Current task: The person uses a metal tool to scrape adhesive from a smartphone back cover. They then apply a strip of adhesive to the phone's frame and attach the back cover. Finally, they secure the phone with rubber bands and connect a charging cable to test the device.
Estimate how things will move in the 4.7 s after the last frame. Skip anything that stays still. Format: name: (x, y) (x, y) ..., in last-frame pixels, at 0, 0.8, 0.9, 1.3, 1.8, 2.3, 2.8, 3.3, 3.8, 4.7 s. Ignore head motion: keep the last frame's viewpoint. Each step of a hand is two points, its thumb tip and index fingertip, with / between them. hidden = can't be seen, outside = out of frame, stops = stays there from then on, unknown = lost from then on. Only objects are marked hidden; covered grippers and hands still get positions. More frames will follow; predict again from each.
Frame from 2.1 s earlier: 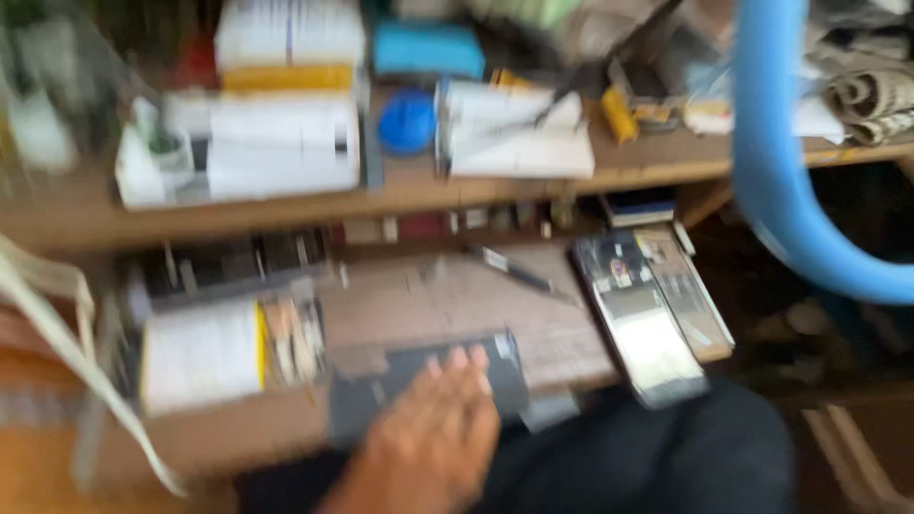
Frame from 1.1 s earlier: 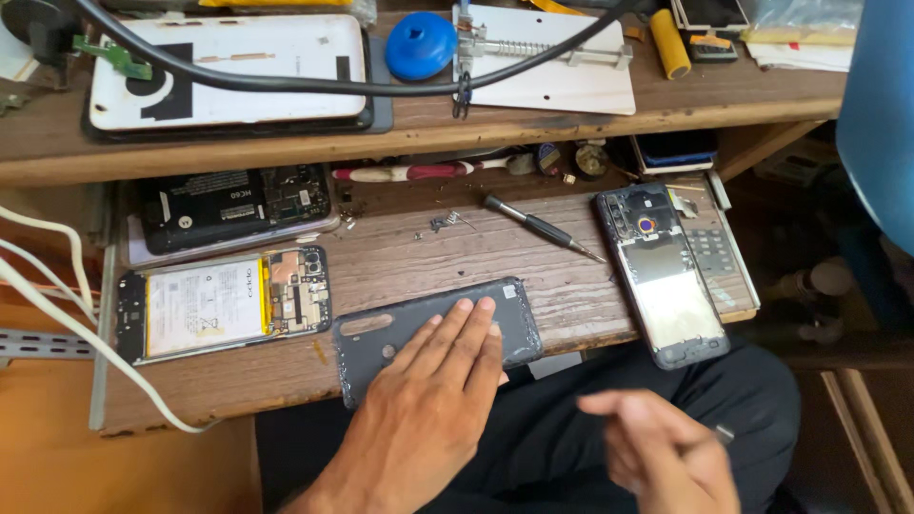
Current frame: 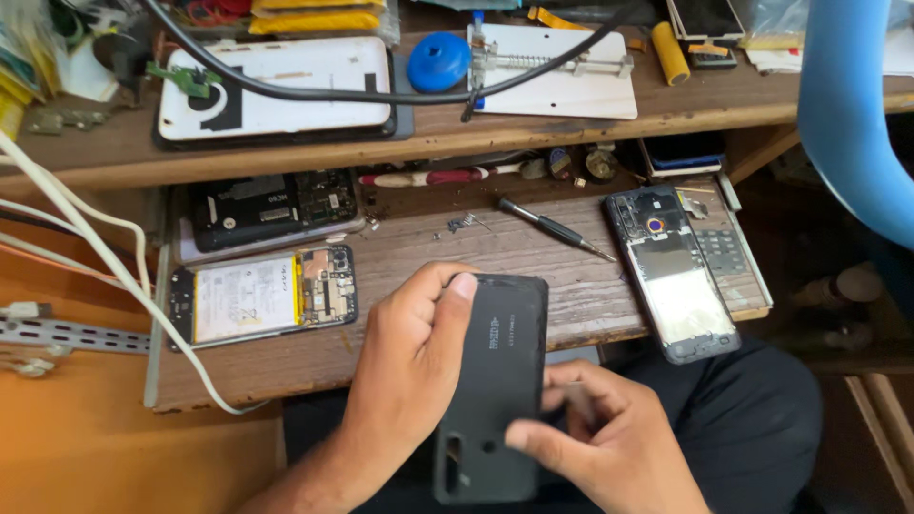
dark gray phone back cover: (493, 388) (506, 333) (503, 332) (495, 326) (496, 324) (498, 331) (500, 330) (498, 329) (504, 330) (496, 334)
curved metal tweezers: (580, 404) (720, 251) (661, 273) (531, 303) (519, 303) (528, 303) (504, 304) (507, 301) (519, 291) (484, 298)
left hand: (470, 286)/(482, 286) (483, 374)/(493, 331) (479, 372)/(490, 329) (476, 364)/(481, 324) (478, 362)/(480, 323) (480, 362)/(486, 326) (481, 367)/(485, 336) (479, 369)/(480, 338) (475, 363)/(478, 328) (480, 376)/(488, 341)
right hand: (529, 421)/(535, 389) (684, 235)/(650, 265) (637, 267)/(626, 277) (500, 303)/(499, 294) (483, 294)/(490, 295) (487, 304)/(496, 302) (474, 299)/(490, 302) (473, 292)/(485, 297) (484, 299)/(488, 295) (445, 302)/(460, 300)

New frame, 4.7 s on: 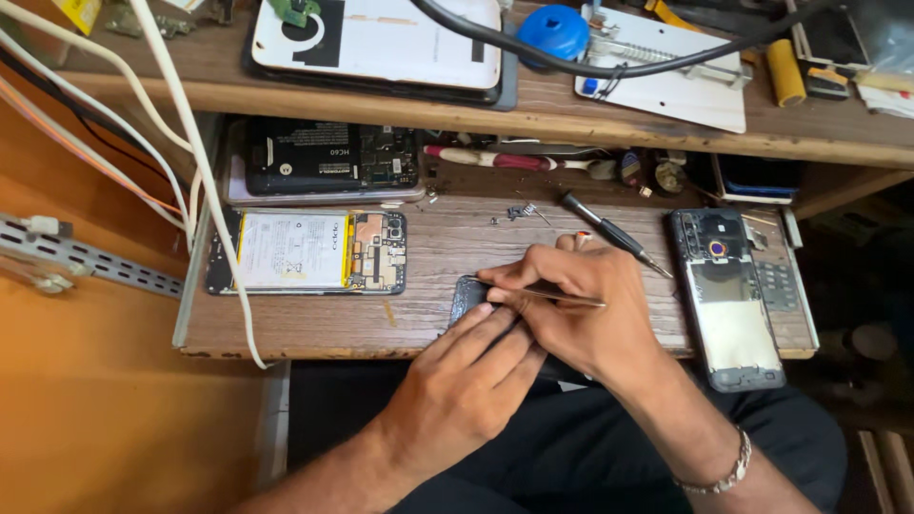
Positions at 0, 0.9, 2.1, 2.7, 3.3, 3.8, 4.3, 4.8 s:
dark gray phone back cover: (531, 331) (512, 318) (529, 331) (519, 318) (593, 329) stops
curved metal tweezers: (540, 294) (536, 293) (551, 281) (721, 389) (637, 478) (622, 379) (604, 265) (590, 263)
left hand: (521, 371)/(537, 338) (519, 364)/(529, 333) (517, 366)/(531, 330) (515, 364)/(525, 326) (556, 457)/(568, 429) (503, 454)/(499, 437) (470, 434)/(469, 416) (414, 43)/outside
right hand: (497, 291)/(515, 291) (502, 292)/(511, 290) (518, 286)/(516, 281) (664, 380)/(683, 369) (581, 482)/(581, 475) unknown

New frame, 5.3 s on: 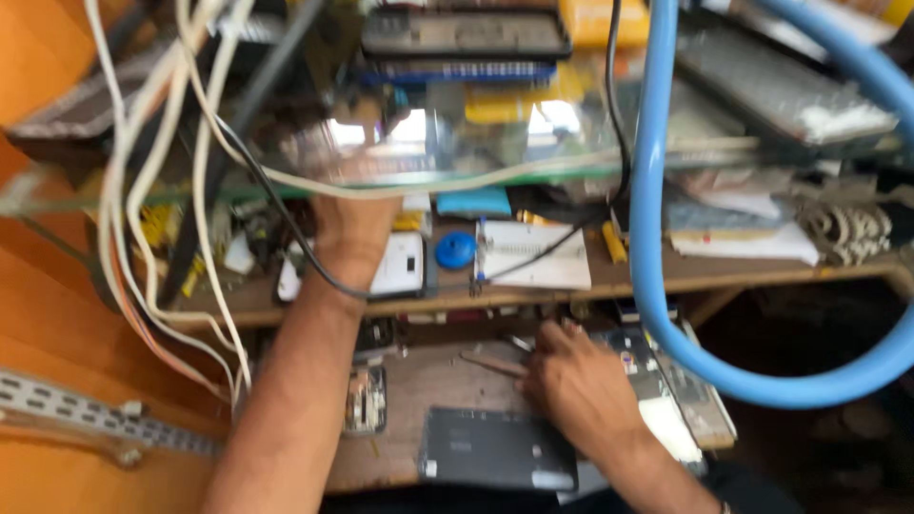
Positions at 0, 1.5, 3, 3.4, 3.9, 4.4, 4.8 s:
dark gray phone back cover: (498, 450) (498, 450) (498, 450) (498, 450) (498, 450) (498, 450) (483, 460)
curved metal tweezers: (506, 367) (492, 386) (492, 386) (492, 386) (489, 375) (608, 406) outside
yellow and black glue tube: hidden outside outside outside (362, 372) (349, 383) (349, 383)
left hand: (398, 152)/(390, 132) outside outside outside/(506, 499) (360, 377)/(351, 355) (359, 392)/(343, 358) outside/(475, 464)
right hand: (525, 387)/(534, 372) outside outside outside (501, 397)/(494, 376) (586, 399)/(576, 364) outside

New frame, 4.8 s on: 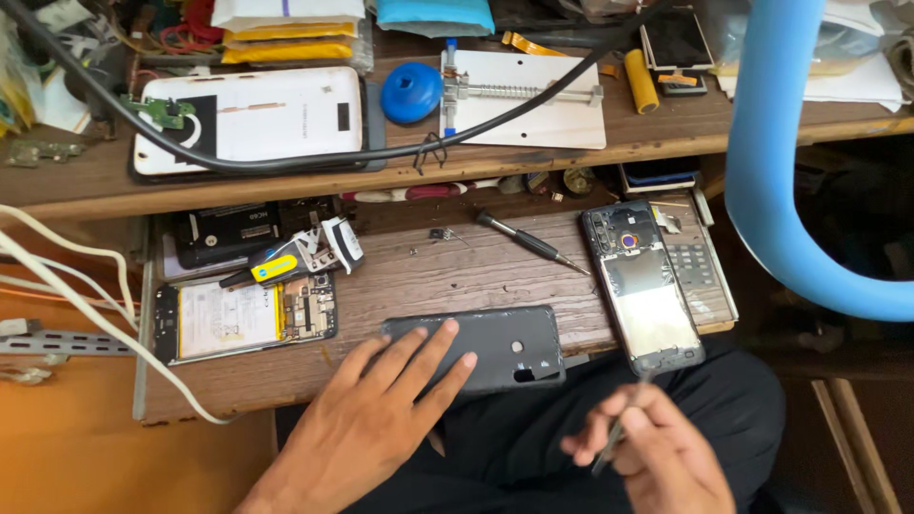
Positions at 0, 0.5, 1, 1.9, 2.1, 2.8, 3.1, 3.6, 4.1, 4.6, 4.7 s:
dark gray phone back cover: (473, 351) (453, 354) (446, 343) stops
curved metal tweezers: (617, 428) (569, 377) (573, 306) (535, 295) (533, 297) (508, 290) (531, 287) (517, 284) (513, 302) (526, 293) (529, 290)
left hand: (430, 412)/(462, 352) (472, 408)/(457, 387) (498, 415)/(461, 323) (485, 400)/(462, 324) (483, 399)/(461, 328) (485, 396)/(458, 328) (487, 393)/(458, 327) (474, 395)/(456, 325) (489, 394)/(459, 322) stops
right hand: (634, 409)/(604, 407) (580, 351)/(563, 353) (560, 309)/(555, 297) (499, 298)/(493, 288) (495, 293)/(490, 289) (475, 292)/(471, 286) (492, 288)/(490, 287) (479, 284)/(476, 281) (471, 296)/(472, 284) (482, 291)/(483, 287) (487, 287)/(490, 283)

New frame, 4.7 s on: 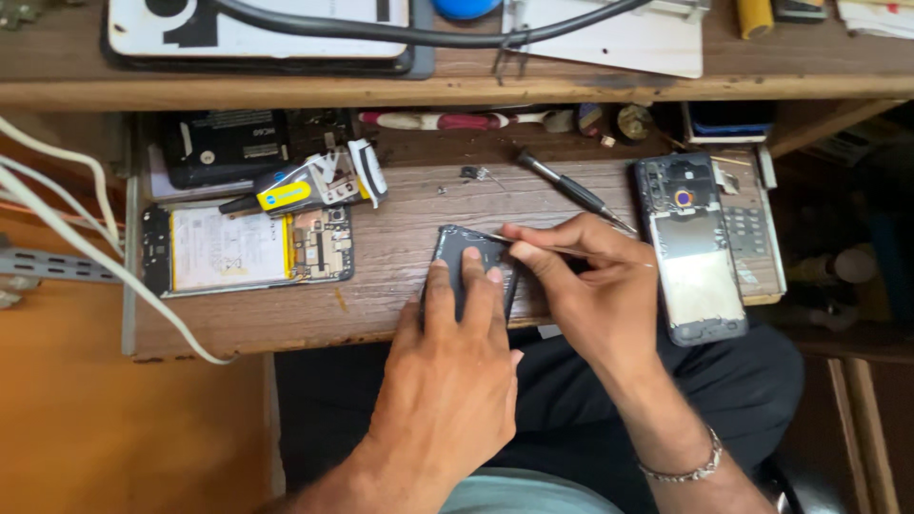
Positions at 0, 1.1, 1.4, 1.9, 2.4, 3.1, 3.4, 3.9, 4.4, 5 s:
curved metal tweezers: (571, 251) (547, 240) (551, 236) (597, 219) (524, 241) (513, 227) (522, 224) (536, 237) (551, 249) (516, 230)
left hand: (516, 359)/(489, 276) (493, 368)/(475, 284) (498, 363)/(481, 287) (501, 369)/(484, 287) (499, 375)/(478, 297) (494, 369)/(475, 294) (493, 373)/(475, 300) (492, 370)/(478, 289) (497, 369)/(483, 280) (496, 369)/(481, 291)
right hand: (523, 242)/(526, 238) (492, 233)/(494, 230) (498, 234)/(503, 228) (541, 221)/(533, 214) (487, 251)/(486, 232) (494, 246)/(499, 227) (503, 244)/(508, 227) (583, 215)/(571, 228) (528, 267)/(513, 229) (516, 242)/(518, 222)

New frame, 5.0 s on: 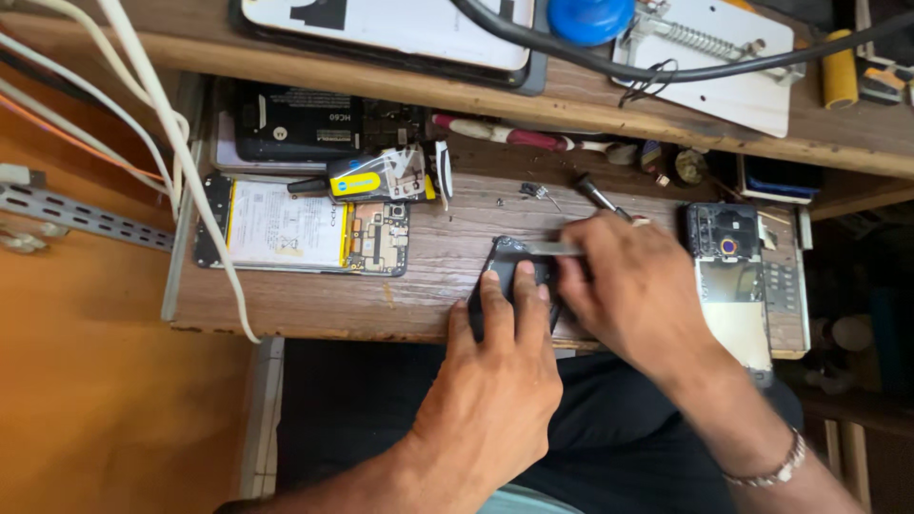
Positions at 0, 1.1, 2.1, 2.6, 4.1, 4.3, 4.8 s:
curved metal tweezers: (571, 250) (629, 268) (594, 256) (610, 258) (582, 274) (580, 272) (586, 249)
left hand: (531, 382)/(526, 304) (535, 392)/(534, 294) (534, 385)/(527, 293) (535, 379)/(530, 292) (547, 375)/(530, 303) (553, 377)/(533, 297) (535, 376)/(524, 295)
right hand: (568, 262)/(575, 242) (589, 263)/(584, 235) (550, 248)/(548, 239) (559, 251)/(560, 248) (536, 259)/(539, 247) (537, 260)/(539, 252) (543, 237)/(545, 233)

